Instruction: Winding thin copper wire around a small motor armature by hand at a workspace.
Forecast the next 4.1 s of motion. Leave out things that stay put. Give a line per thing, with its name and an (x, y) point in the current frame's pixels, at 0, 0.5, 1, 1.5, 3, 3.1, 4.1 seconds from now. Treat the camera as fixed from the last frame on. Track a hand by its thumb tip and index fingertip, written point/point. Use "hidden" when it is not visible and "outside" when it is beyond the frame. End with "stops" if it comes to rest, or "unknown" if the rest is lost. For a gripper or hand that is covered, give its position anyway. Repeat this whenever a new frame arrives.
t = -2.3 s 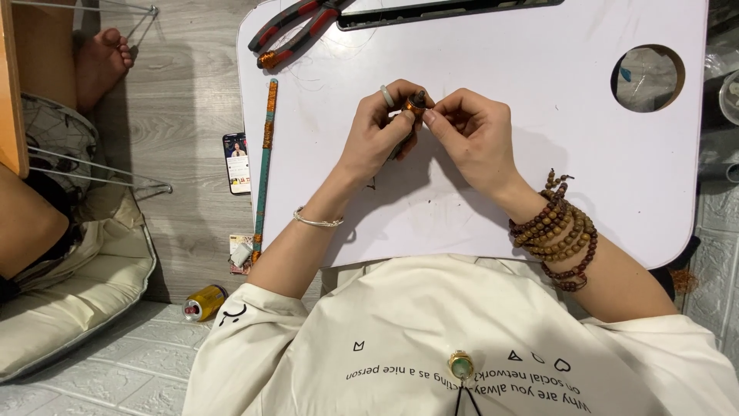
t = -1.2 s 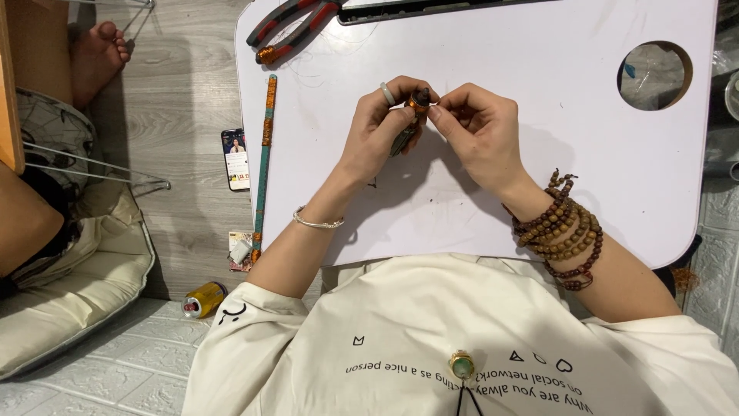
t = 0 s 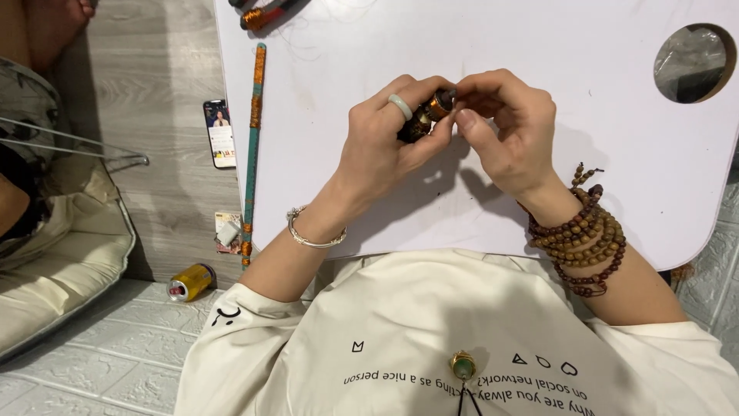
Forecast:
small motor armature with copper windings: (425, 116) (430, 119) (436, 119) (430, 118) (457, 224) (457, 225) (460, 214)
thin copper wire strand: (456, 104) (453, 118) (453, 119) (451, 116) (511, 224) (511, 224) (508, 211)
left hand: (449, 123)/(450, 87) (451, 130)/(445, 88) (454, 125)/(445, 86) (451, 131)/(443, 88) (492, 235)/(484, 177) (493, 237)/(483, 177) (486, 227)/(474, 166)
right hand: (462, 116)/(454, 92) (452, 133)/(447, 102) (446, 129)/(446, 104) (448, 125)/(446, 106) (506, 220)/(512, 208) (510, 217)/(512, 209) (514, 213)/(519, 195)

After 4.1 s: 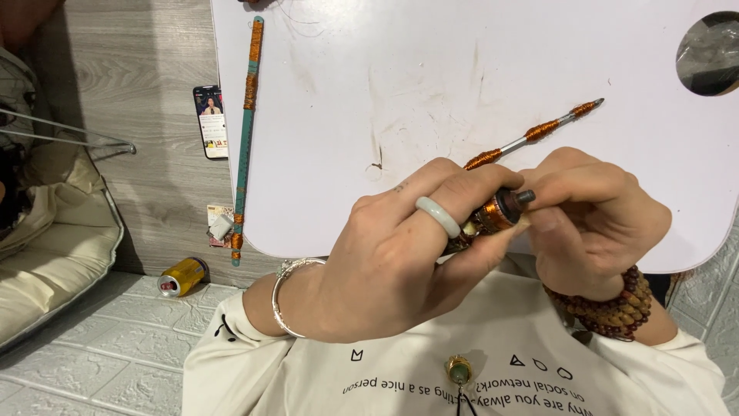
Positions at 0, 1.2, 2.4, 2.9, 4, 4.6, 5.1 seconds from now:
small motor armature with copper windings: (485, 218) (482, 215) (480, 206) (473, 201) (473, 205) (474, 218) (462, 223)
thin copper wire strand: (528, 213) (548, 202) (552, 223) (555, 210) (503, 205) (505, 211) (520, 207)
left hand: (512, 233)/(504, 168) (496, 232)/(534, 173) (496, 218)/(522, 166) (493, 210)/(512, 163) (495, 215)/(509, 167) (501, 225)/(511, 185) (489, 223)/(503, 184)
right hand: (535, 215)/(540, 196) (625, 191)/(624, 187) (658, 242)/(661, 235) (652, 220)/(661, 205) (513, 208)/(526, 204) (512, 221)/(525, 215) (546, 208)/(562, 194)

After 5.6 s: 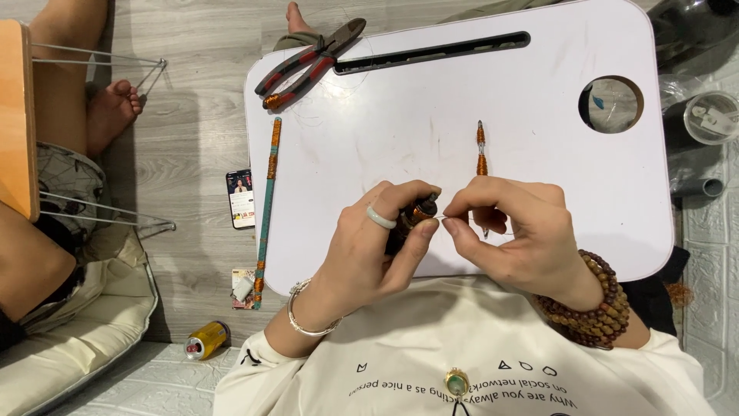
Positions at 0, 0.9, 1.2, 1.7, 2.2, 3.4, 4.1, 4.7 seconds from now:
small motor armature with copper windings: (411, 220) (405, 225) (406, 224) (416, 228) (427, 231) (422, 228) (425, 230) (433, 234)
thin copper wire strand: (442, 217) (450, 218) (447, 219) (446, 223) (450, 226) (448, 228) (447, 237) (452, 231)
left hand: (430, 218)/(433, 188) (423, 224)/(428, 196) (424, 223)/(430, 195) (435, 226)/(442, 198) (439, 231)/(450, 206) (436, 242)/(447, 211) (440, 241)/(448, 216) (442, 238)/(450, 215)
right hand: (451, 215)/(447, 215) (466, 217)/(473, 214) (456, 214)/(453, 206) (451, 227)/(444, 237) (442, 230)/(449, 242) (459, 238)/(453, 241) (457, 242)/(450, 246) (458, 242)/(449, 238)

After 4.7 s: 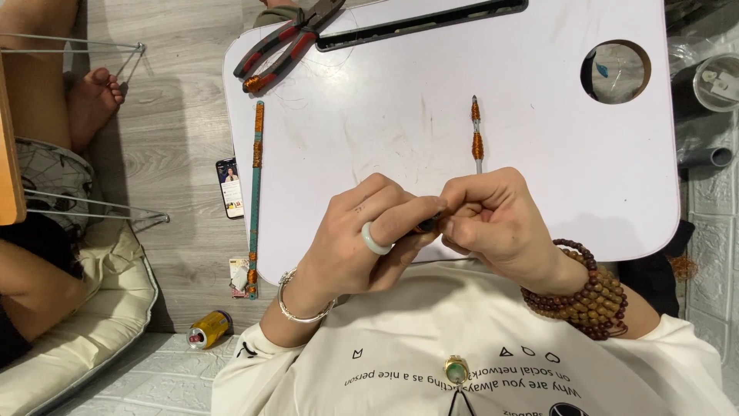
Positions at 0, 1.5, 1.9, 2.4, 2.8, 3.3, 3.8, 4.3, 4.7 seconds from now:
thin copper wire strand: (443, 222) (442, 229) (447, 234) (457, 235) (456, 237) (457, 239) (454, 242) (452, 234) (438, 227)
left hand: (433, 229)/(439, 206) (434, 235)/(441, 209) (425, 237)/(438, 208) (423, 221)/(453, 199) (418, 226)/(454, 192) (432, 239)/(454, 208) (427, 232)/(451, 209) (429, 229)/(443, 194) (428, 225)/(439, 194)
right hand: (449, 233)/(440, 229) (446, 239)/(446, 237) (459, 240)/(454, 242) (472, 239)/(463, 243) (474, 241)/(464, 245) (473, 245)/(463, 246) (466, 248)/(455, 249) (468, 246)/(460, 246) (452, 241)/(440, 239)

